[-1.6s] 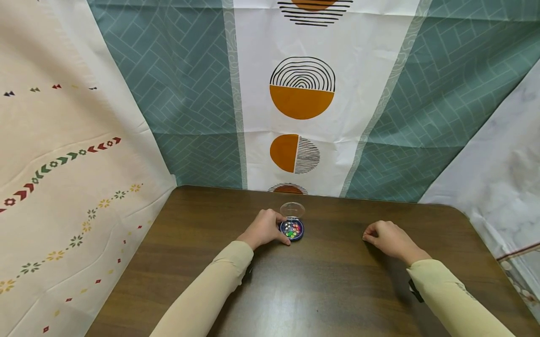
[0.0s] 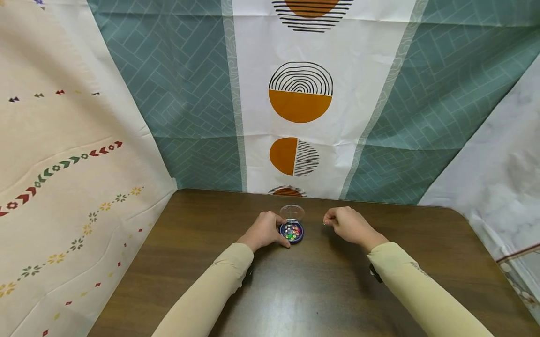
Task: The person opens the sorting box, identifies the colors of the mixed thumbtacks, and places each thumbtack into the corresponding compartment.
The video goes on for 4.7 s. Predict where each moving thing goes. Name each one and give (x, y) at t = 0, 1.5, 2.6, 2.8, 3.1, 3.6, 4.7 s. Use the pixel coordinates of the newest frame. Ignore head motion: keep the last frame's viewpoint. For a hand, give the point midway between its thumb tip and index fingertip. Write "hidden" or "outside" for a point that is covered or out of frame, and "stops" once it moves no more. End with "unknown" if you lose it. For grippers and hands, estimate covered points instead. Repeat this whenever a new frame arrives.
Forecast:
small thumbtack: (324, 224) (291, 231) hidden hidden hidden hidden hidden
right hand: (323, 224) (289, 235) (304, 205) (299, 204) (297, 208) (299, 211) (297, 229)

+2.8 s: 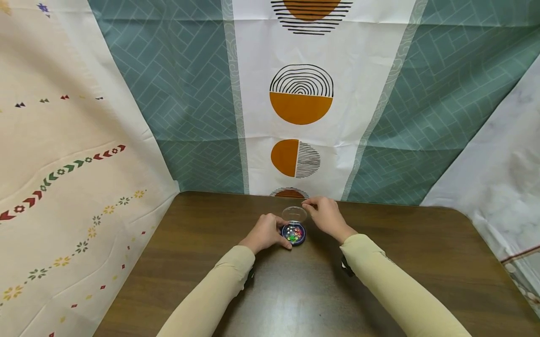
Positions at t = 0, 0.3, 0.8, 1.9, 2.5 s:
right hand: (301, 205) (299, 209) (301, 213) (299, 231) (298, 234)

